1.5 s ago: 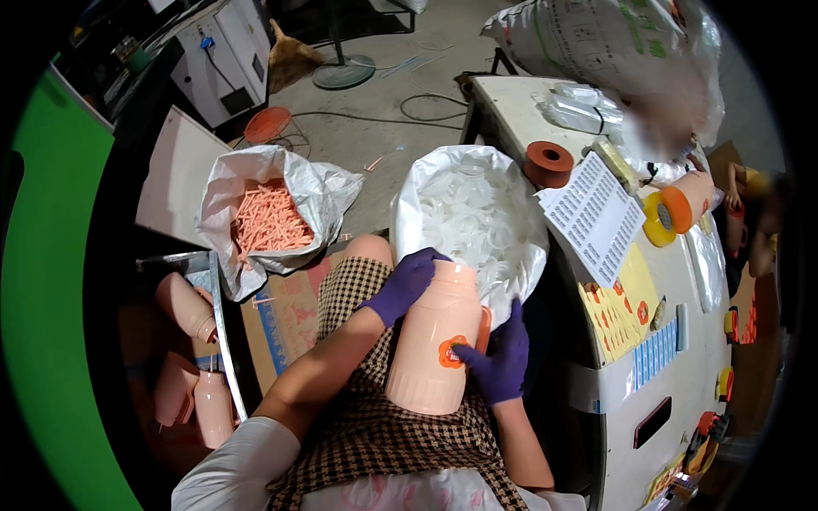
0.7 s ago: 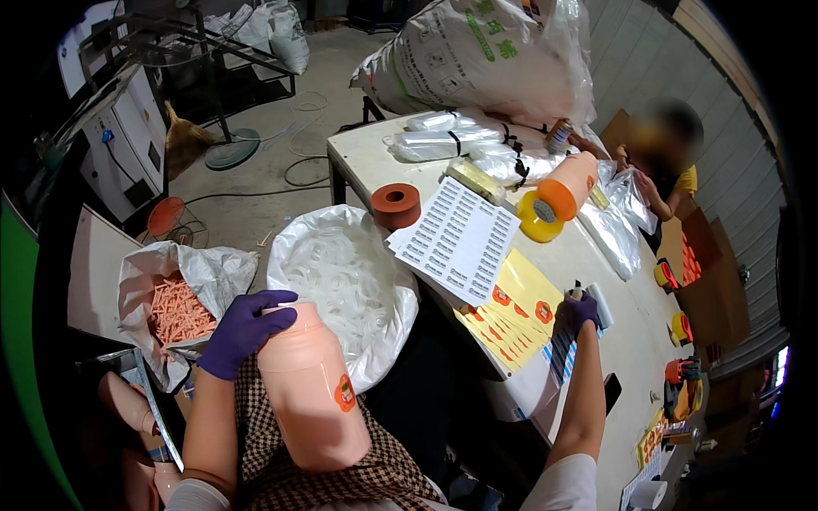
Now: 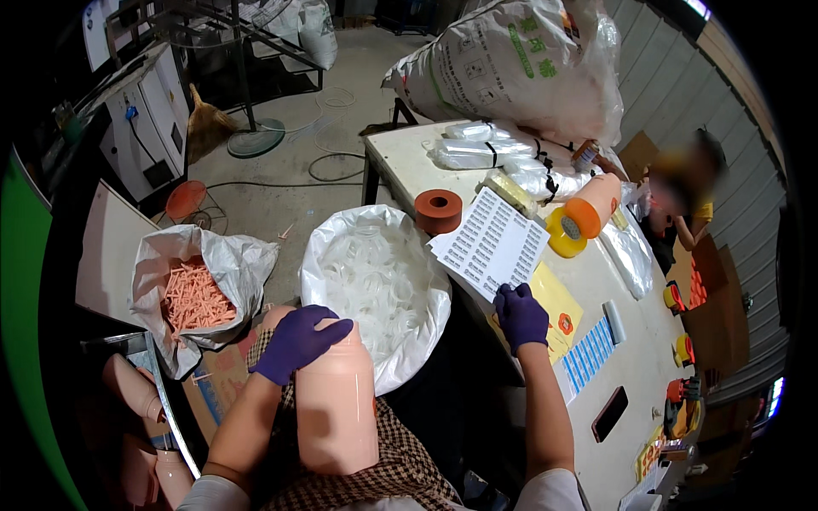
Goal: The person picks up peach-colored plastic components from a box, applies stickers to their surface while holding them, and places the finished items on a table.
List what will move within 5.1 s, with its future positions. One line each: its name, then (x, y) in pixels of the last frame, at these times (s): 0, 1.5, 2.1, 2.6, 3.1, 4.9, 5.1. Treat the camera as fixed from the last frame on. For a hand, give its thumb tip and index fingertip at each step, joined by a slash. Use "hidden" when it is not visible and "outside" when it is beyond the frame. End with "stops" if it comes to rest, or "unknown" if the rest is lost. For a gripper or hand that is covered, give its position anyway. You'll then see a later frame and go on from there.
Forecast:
peach plastic jug: (336, 399) (364, 394) (360, 396) (362, 377) hidden (603, 270) (603, 270)
peach plastic jug: (132, 387) (132, 387) (132, 387) (132, 387) (132, 387) (218, 388) (229, 387)
small knife with wrapped handle: hidden (371, 384) (522, 341) (598, 324) stops
small printed label: (493, 294) (356, 379) (364, 387) (374, 352) hidden hidden hidden
left hand: (349, 327)/(337, 325) (358, 326)/(360, 314) (352, 386)/(359, 318) (346, 314)/(340, 306) (226, 378)/(219, 366) (236, 404)/(209, 380) (276, 408)/(241, 378)
right hand: (501, 297)/(504, 294) (379, 398)/(368, 383) (507, 366)/(510, 336) (400, 426)/(409, 391) unknown

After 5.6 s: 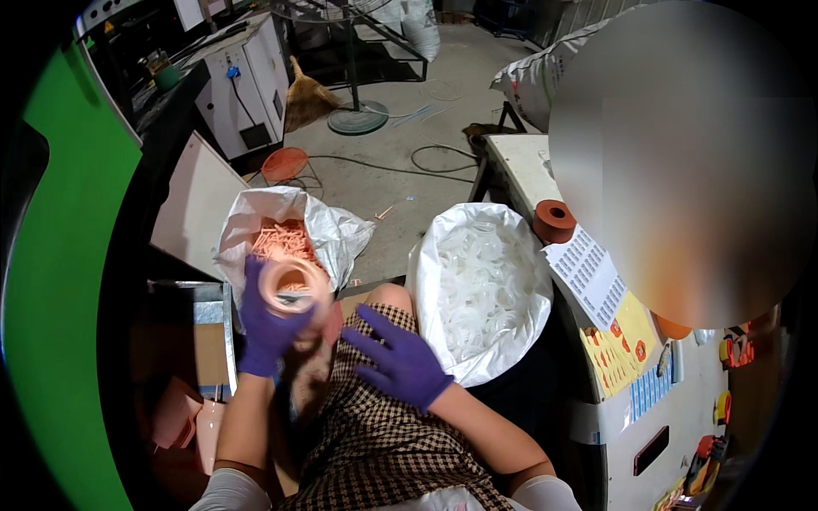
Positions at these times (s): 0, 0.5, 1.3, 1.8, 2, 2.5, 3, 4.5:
peach plastic jug: (294, 291) (308, 326) (324, 348) (340, 338) (370, 344) (466, 360) (461, 359) (446, 364)
left hand: (312, 300)/(274, 266) (330, 343)/(292, 305) (375, 374)/(358, 341) (387, 372)/(380, 329) (392, 388)/(399, 336) (434, 422)/(452, 419) (426, 412)/(450, 414) (397, 407)/(424, 395)
right hand: (370, 364)/(362, 334) (512, 299)/(518, 297) (354, 371)/(351, 364) (354, 384)/(347, 380) (436, 404)/(430, 400) (582, 444)/(600, 439) (584, 447)/(593, 444) (490, 314)/(479, 317)

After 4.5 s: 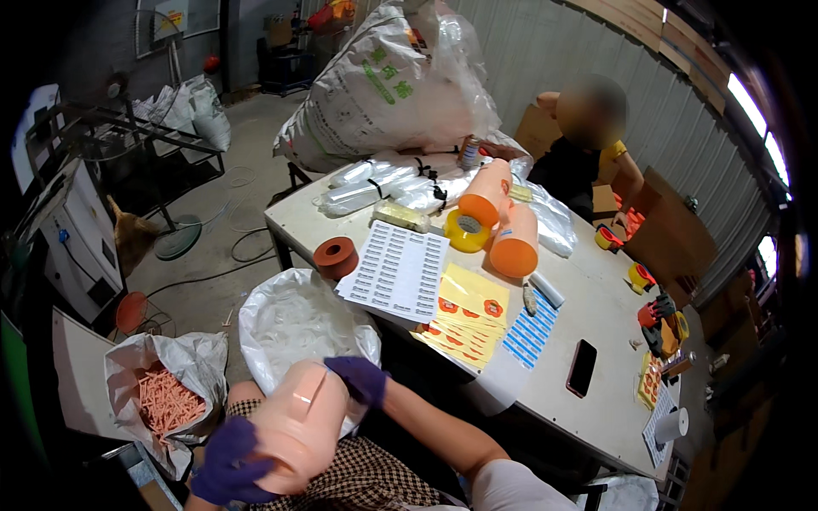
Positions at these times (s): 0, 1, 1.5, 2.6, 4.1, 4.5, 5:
peach plastic jug: (297, 427) (326, 438) (318, 404) (325, 438) stops
yellow sticker sheet: (468, 314) (464, 315) (465, 306) (485, 334) (470, 325) stops
orange flower sticker: hidden hidden hidden (496, 298) (351, 439) (341, 446) (346, 440)
left hand: (274, 478)/(278, 460) (305, 397)/(303, 378) (299, 387)/(302, 371) (297, 389)/(301, 376) (287, 388)/(298, 374) (285, 388)/(297, 374) (283, 391)/(293, 382)
right hand: (323, 365)/(318, 373) (492, 300)/(498, 303) (498, 304)/(503, 291) (535, 281)/(519, 303) (353, 424)/(351, 421) (341, 431)/(340, 429) (369, 417)/(373, 402)

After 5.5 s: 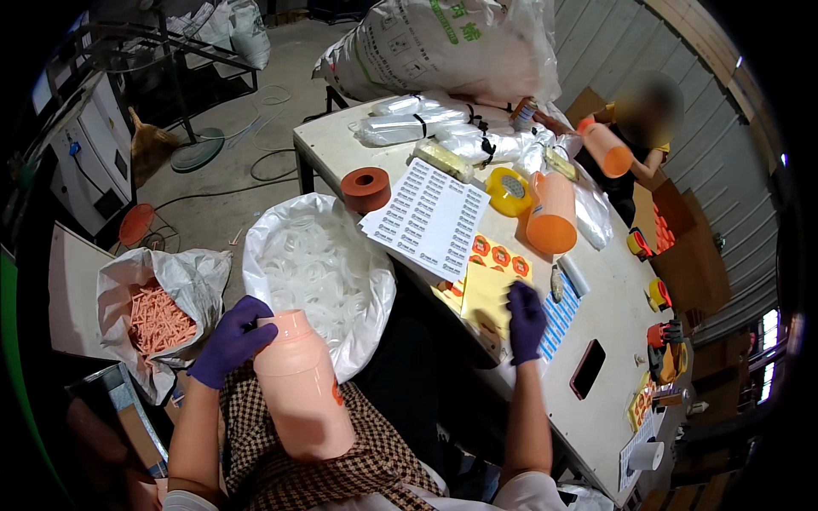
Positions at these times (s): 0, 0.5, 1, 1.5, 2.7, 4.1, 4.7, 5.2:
peach plastic jug: (302, 386) (306, 384) (308, 386) (315, 388) (333, 384) (330, 383) (312, 307) hidden
small knife with wrapped handle: (556, 282) (546, 259) (444, 272) (442, 272) hidden (326, 375) (549, 352) (545, 363)
small printed label: hidden hidden (432, 263) (430, 264) hidden (316, 374) hidden hidden
left hand: (273, 333)/(272, 327) (288, 318)/(295, 307) (281, 320)/(288, 310) (292, 320)/(298, 311) (301, 304)/(297, 314) (311, 352)/(304, 306) (289, 297)/(284, 284) (357, 297)/(352, 281)
right hand: (511, 294)/(513, 286) (541, 273)/(543, 254) (448, 279)/(447, 273) (448, 279)/(445, 270) (500, 245)/(496, 231) (348, 384)/(344, 377) (531, 369)/(544, 347) (535, 374)/(545, 358)

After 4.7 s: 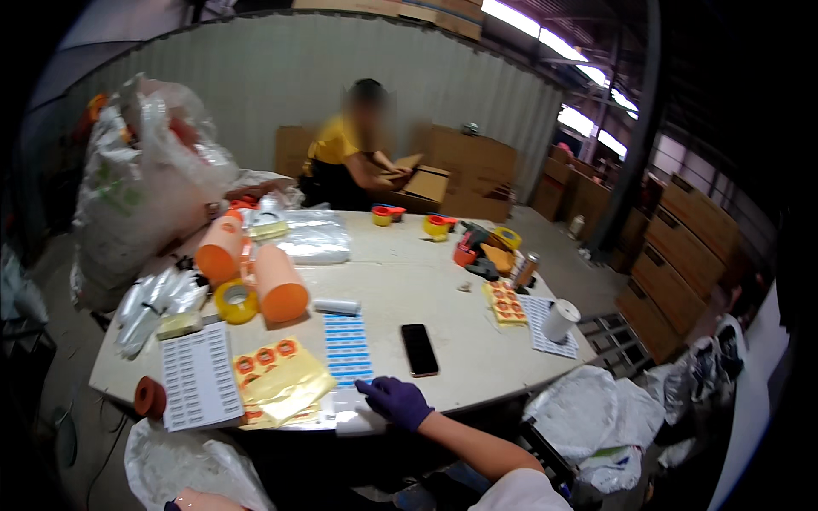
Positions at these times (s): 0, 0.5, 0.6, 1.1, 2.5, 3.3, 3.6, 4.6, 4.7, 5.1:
peach plastic jug: (204, 502) hidden hidden hidden (386, 245) stops
small knife with wrapped handle: (359, 385) (375, 388) (374, 388) (381, 382) (402, 378) stops
left hand: (189, 507)/(183, 500) (218, 471)/(210, 462) (219, 469)/(212, 460) (212, 472)/(209, 462) outside outside outside outside outside outside
right hand: (367, 404)/(354, 384) (383, 398)/(376, 381) (382, 398)/(376, 381) (388, 394)/(382, 375) (296, 452)/(275, 440) (399, 432)/(382, 426) (400, 431)/(380, 427) (419, 437)/(384, 431) (419, 436)/(384, 431) (417, 434)/(393, 433)

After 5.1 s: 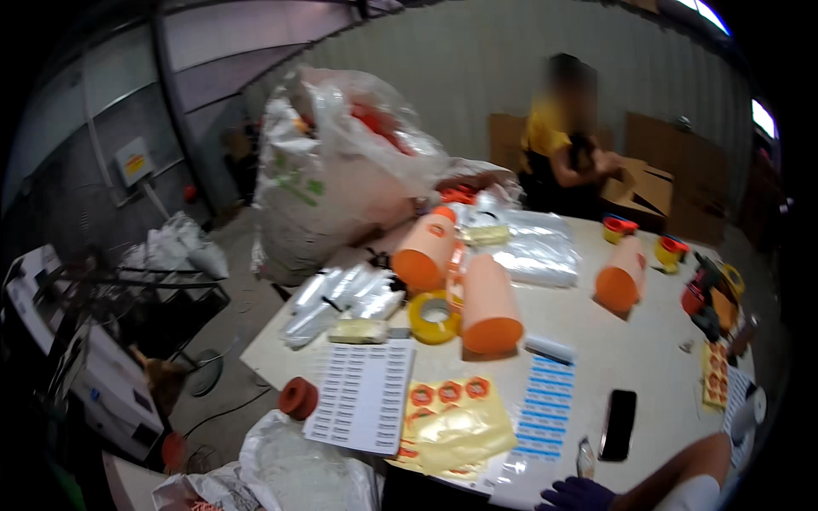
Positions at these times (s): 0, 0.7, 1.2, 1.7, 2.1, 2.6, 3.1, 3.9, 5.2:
right hand: outside/(540, 510) outside/(540, 503) (576, 500)/(555, 489) (576, 504)/(560, 484) outside outside outside outside (345, 492)/(350, 487)

